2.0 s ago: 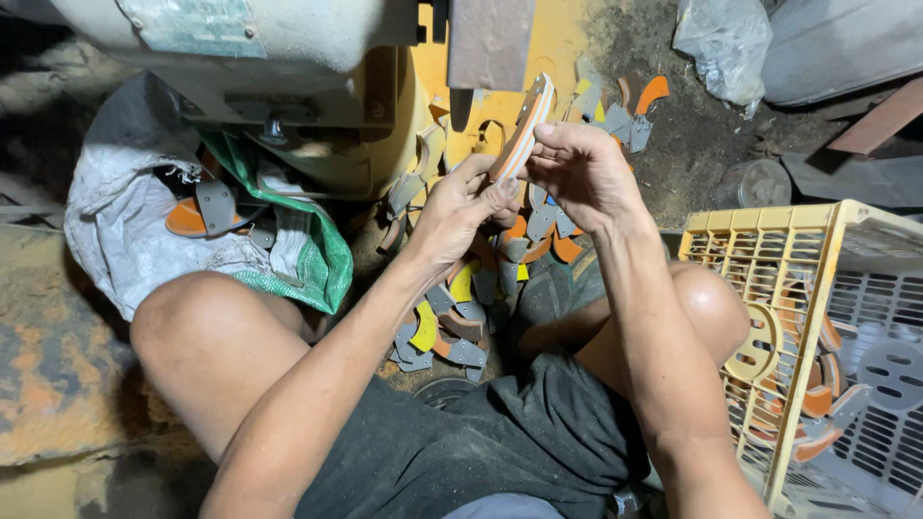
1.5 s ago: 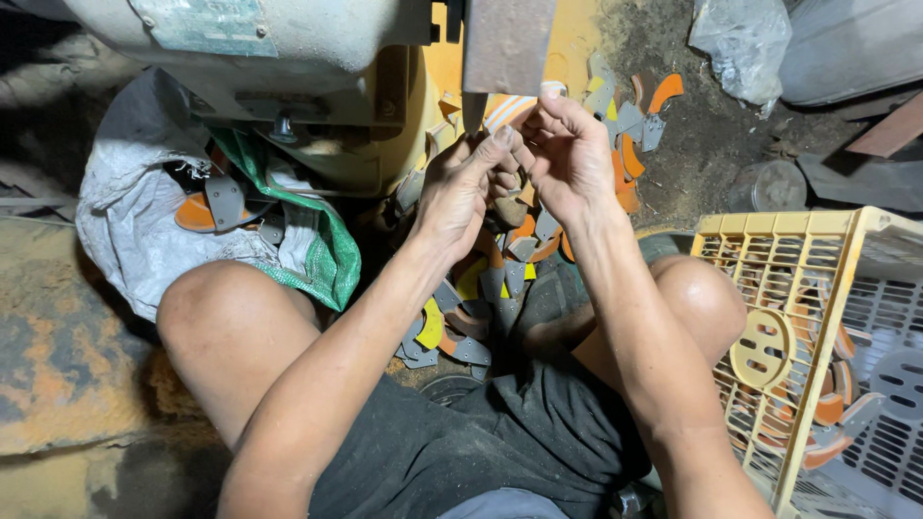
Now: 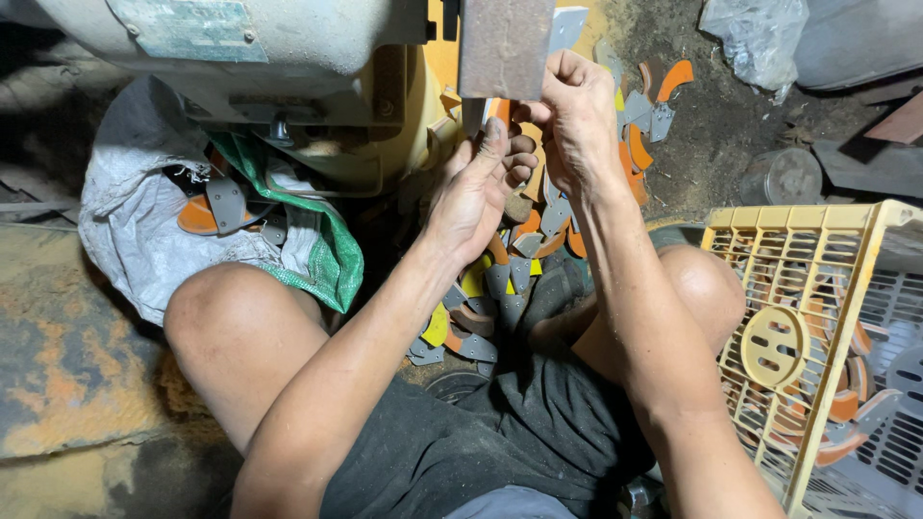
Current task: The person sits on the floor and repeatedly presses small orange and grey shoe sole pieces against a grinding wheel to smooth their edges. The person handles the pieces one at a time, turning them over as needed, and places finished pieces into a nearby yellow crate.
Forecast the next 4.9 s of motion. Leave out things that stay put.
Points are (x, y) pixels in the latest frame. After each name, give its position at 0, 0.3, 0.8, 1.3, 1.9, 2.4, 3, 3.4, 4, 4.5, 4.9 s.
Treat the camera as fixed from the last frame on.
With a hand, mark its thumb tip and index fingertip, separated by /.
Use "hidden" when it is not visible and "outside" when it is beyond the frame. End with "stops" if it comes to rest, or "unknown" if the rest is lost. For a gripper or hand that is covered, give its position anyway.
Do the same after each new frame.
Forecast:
curved orange and grey layered piece: (505, 107) (499, 107) (493, 108) (489, 121) (487, 125) (533, 158) (501, 147) (495, 130) (490, 127) (487, 128) (484, 133)
left hand: (493, 128)/(512, 126) (492, 127)/(515, 125) (497, 133)/(513, 126) (499, 146)/(520, 141) (503, 168)/(527, 164) (513, 218)/(480, 186) (478, 181)/(466, 192) (484, 155)/(462, 176) (481, 151)/(473, 158) (476, 158)/(465, 159) (468, 163)/(458, 169)
right hand: (527, 60)/(536, 81) (514, 67)/(521, 74) (500, 81)/(501, 65) (486, 102)/(489, 75) (483, 125)/(482, 98) (551, 141)/(532, 158) (531, 162)/(542, 102) (512, 122)/(550, 51) (508, 116)/(547, 53) (501, 119)/(531, 65) (492, 128)/(519, 76)

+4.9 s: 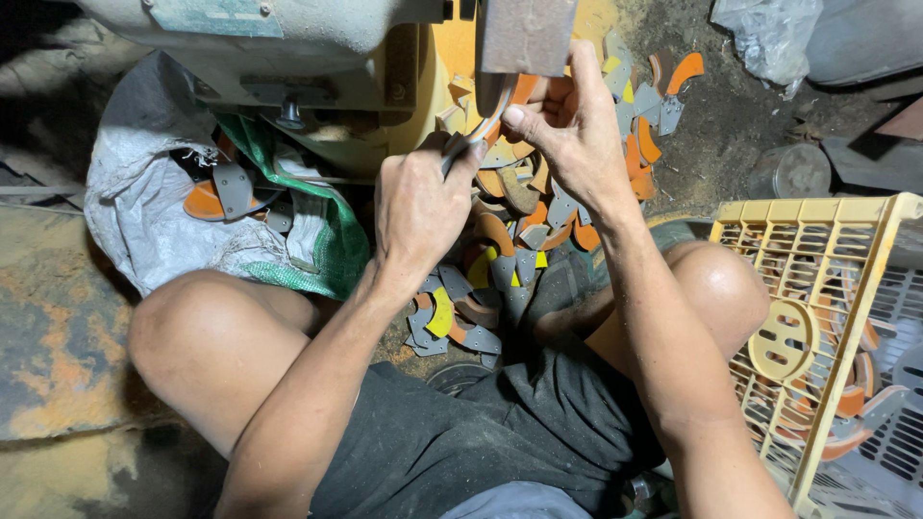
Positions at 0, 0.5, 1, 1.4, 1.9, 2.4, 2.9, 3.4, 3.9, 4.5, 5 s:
curved orange and grey layered piece: (495, 115) (489, 125) (488, 129) (476, 146) (514, 147) (503, 127) (498, 128) (495, 133) (489, 140) (486, 145) (488, 153)
left hand: (478, 146)/(468, 152) (470, 154)/(453, 172) (462, 161)/(451, 167) (455, 180)/(447, 182) (476, 169)/(473, 162) (476, 140)/(477, 132) (468, 135)/(473, 129) (459, 132)/(460, 135) (450, 133)/(451, 139) (442, 138)/(443, 145) (438, 143)/(439, 149)
right hand: (503, 111)/(531, 58) (496, 122)/(524, 61) (490, 129)/(511, 91) (482, 154)/(495, 116) (531, 132)/(540, 86) (525, 113)/(544, 24) (521, 110)/(537, 43) (510, 120)/(540, 42) (496, 134)/(540, 69) (488, 144)/(533, 81) (482, 157)/(527, 100)

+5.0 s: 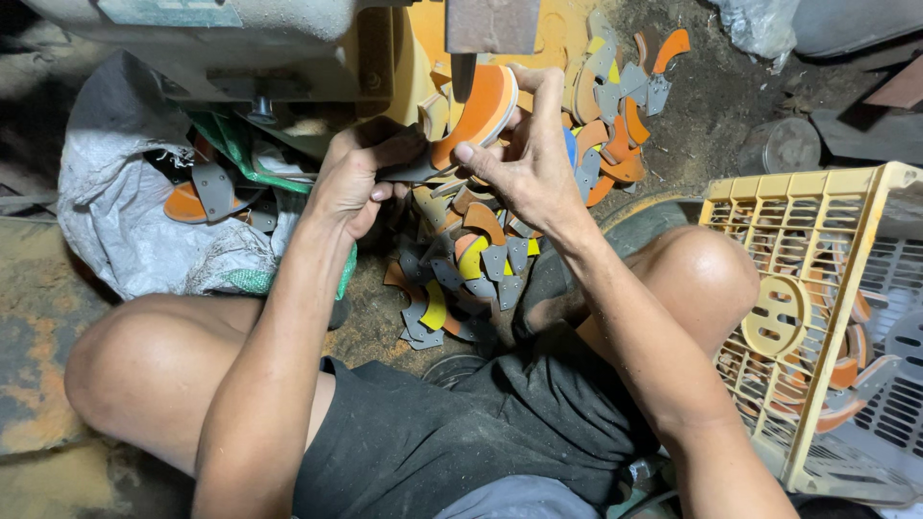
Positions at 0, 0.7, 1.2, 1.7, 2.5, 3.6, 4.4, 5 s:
curved orange and grey layered piece: (459, 140) (481, 128) (474, 120) (435, 158) (257, 170) (212, 182) stops
curved orange and grey layered piece: (490, 231) (490, 231) (490, 231) (490, 231) (476, 201) (524, 123) (541, 102) (528, 114)
left hand: (412, 132)/(414, 139) (432, 129)/(431, 126) (421, 112)/(424, 116) (376, 150)/(382, 148) (254, 186)/(222, 179) (559, 171)/(575, 170) (563, 123)/(577, 130) (536, 179)/(537, 163)
right hand: (457, 145)/(500, 83) (489, 133)/(512, 57) (472, 117)/(513, 66) (436, 170)/(468, 119) (473, 215)/(486, 193) (503, 81)/(492, 64) (507, 33)/(505, 31) (550, 56)/(519, 66)

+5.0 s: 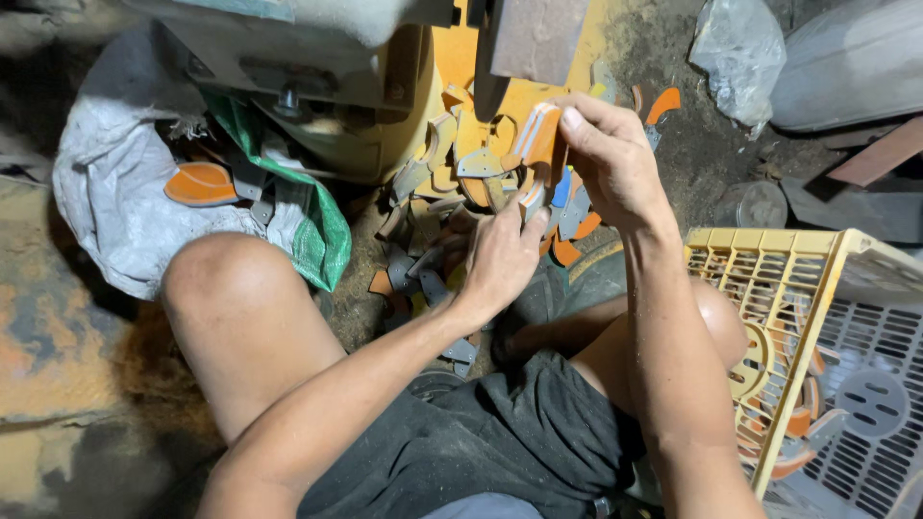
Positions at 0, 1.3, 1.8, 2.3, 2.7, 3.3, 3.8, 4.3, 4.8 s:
curved orange and grey layered piece: (539, 161) (525, 146) (527, 151) (525, 160) (518, 162) (513, 159) (511, 153) (512, 141) (514, 128)
left hand: (538, 219)/(538, 204) (569, 183)/(555, 168) (572, 203)/(567, 189) (554, 231)/(547, 245) (546, 224)/(533, 253) (533, 221)/(516, 245) (531, 207)/(517, 233) (531, 196)/(521, 227) (529, 182)/(519, 215)
right hand: (567, 116)/(536, 120) (534, 133)/(521, 111) (534, 135)/(521, 103) (531, 139)/(525, 98) (524, 139)/(521, 98) (520, 135)/(520, 94) (520, 120)/(526, 96) (522, 105)/(526, 82) (529, 102)/(531, 70)

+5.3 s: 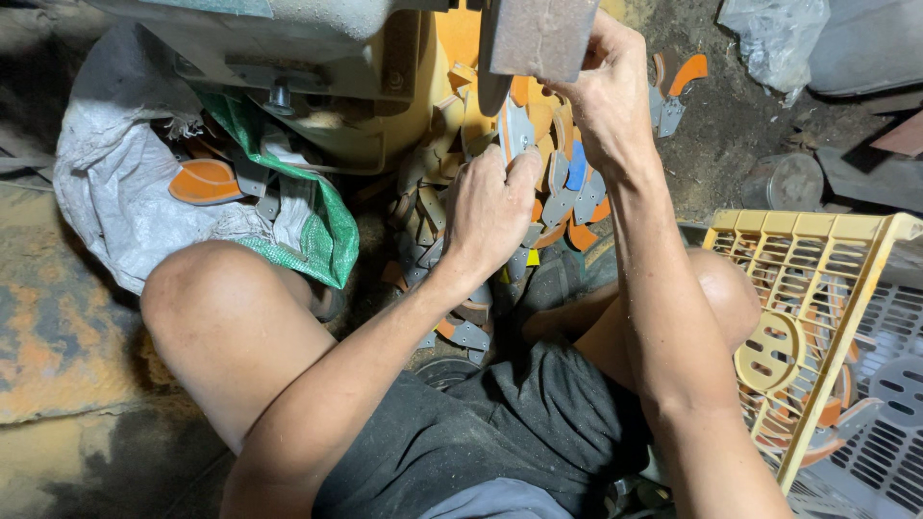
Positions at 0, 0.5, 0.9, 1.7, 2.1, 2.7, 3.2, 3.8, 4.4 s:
curved orange and grey layered piece: (513, 101) (512, 154) (547, 138) (524, 82) (523, 82) (521, 82) (518, 92) (512, 94) (506, 108)
left hand: (527, 154)/(517, 187) (455, 182)/(457, 145) (473, 218)/(448, 192) (524, 106)/(527, 125) (524, 104)/(529, 122) (521, 100)/(542, 107) (523, 107)/(538, 114) (524, 118)/(539, 122) (525, 134)/(545, 141)
right hand: (533, 67)/(537, 40) (555, 169)/(511, 120) (537, 160)/(534, 152) (576, 49)/(551, 61) (567, 45)/(546, 62) (550, 37)/(552, 65) (538, 45)/(532, 46) (528, 57)/(521, 46) (506, 80)/(501, 56)

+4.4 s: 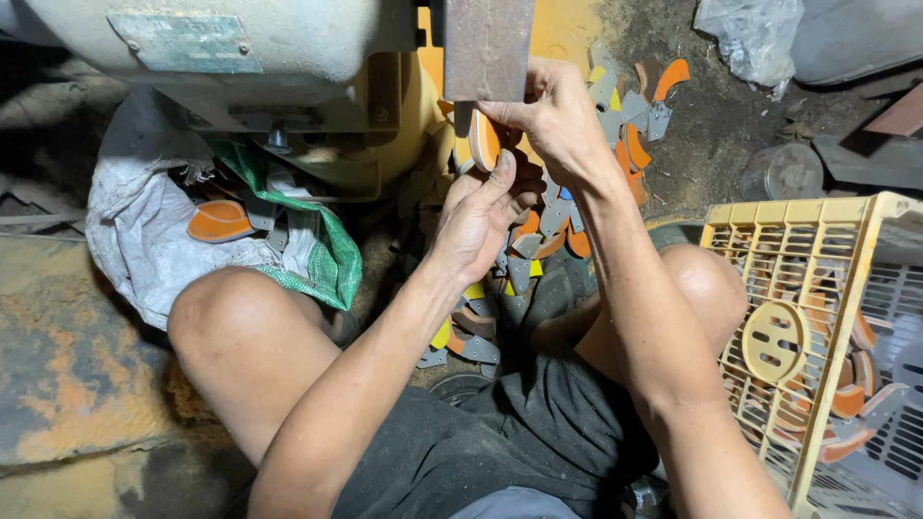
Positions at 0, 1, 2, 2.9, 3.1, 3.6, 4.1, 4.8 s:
curved orange and grey layered piece: (485, 133) (487, 159) (491, 143) (478, 137) (478, 137) (475, 143) (470, 145) (470, 155)
left hand: (503, 156)/(526, 161) (522, 208)/(532, 200) (471, 176)/(445, 199) (469, 164)/(455, 166) (469, 166)/(452, 177) (461, 171)/(449, 187) (454, 176)/(438, 192) (445, 184)/(434, 185)
right hand: (482, 107)/(476, 86) (485, 155)/(503, 159) (502, 146)/(525, 85) (494, 128)/(521, 59) (493, 130)/(518, 71) (487, 135)/(510, 81) (481, 140)/(499, 85) (478, 153)/(493, 113)

